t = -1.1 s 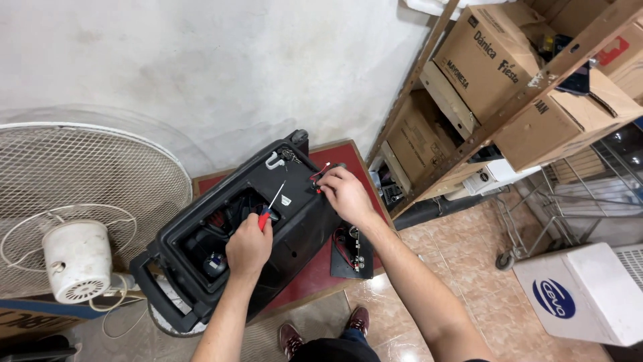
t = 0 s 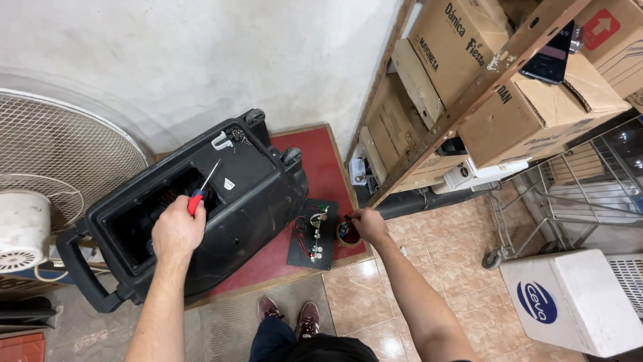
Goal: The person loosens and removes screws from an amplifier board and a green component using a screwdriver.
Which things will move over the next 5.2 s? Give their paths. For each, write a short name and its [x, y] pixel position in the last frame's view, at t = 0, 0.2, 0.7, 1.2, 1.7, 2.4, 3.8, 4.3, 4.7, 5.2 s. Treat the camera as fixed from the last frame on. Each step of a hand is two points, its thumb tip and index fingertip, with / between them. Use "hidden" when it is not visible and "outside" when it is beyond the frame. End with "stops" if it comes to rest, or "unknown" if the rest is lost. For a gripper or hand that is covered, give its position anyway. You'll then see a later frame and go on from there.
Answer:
red-handled screwdriver: [200, 192] [198, 193] [198, 194] [206, 193] [214, 192] [209, 191] [201, 193] [200, 193] [203, 194] [207, 192]
white ribbon cable: [221, 142] [221, 142] [221, 142] [221, 142] [221, 142] [216, 141] [364, 225] [362, 226] hidden hidden
right hand: [352, 220]/[351, 217] [352, 222]/[350, 219] [355, 220]/[352, 217] [335, 197]/[331, 194] [250, 161]/[248, 155] [228, 150]/[228, 148] [361, 230]/[365, 221] [359, 232]/[364, 223] [344, 204]/[343, 199] [266, 163]/[263, 154]

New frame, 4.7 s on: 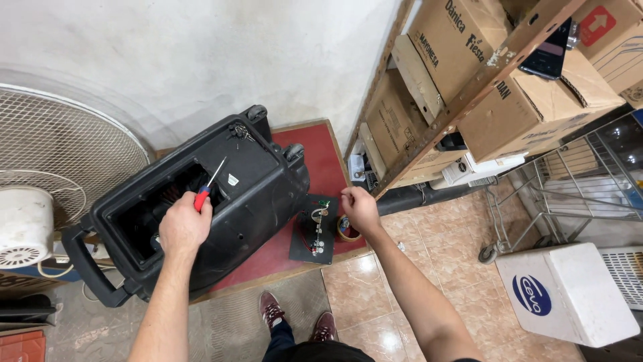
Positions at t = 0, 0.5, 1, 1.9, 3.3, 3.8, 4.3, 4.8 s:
red-handled screwdriver: [206, 188] [209, 186] [206, 185] [271, 167] [259, 176] stops
small dark metal tool: hidden hidden hidden [273, 124] [240, 135] [243, 144] [252, 142] [246, 148]
left hand: [207, 201]/[198, 204] [209, 200]/[203, 204] [208, 195]/[203, 197] [270, 174]/[264, 165] [196, 143]/[219, 149] [192, 145]/[222, 149] stops
right hand: [345, 198]/[344, 194] [269, 158]/[266, 149] [265, 148]/[263, 138] [277, 131]/[279, 127] [243, 138]/[243, 135] [248, 145]/[248, 141] [254, 154]/[257, 145] [246, 156]/[250, 143]

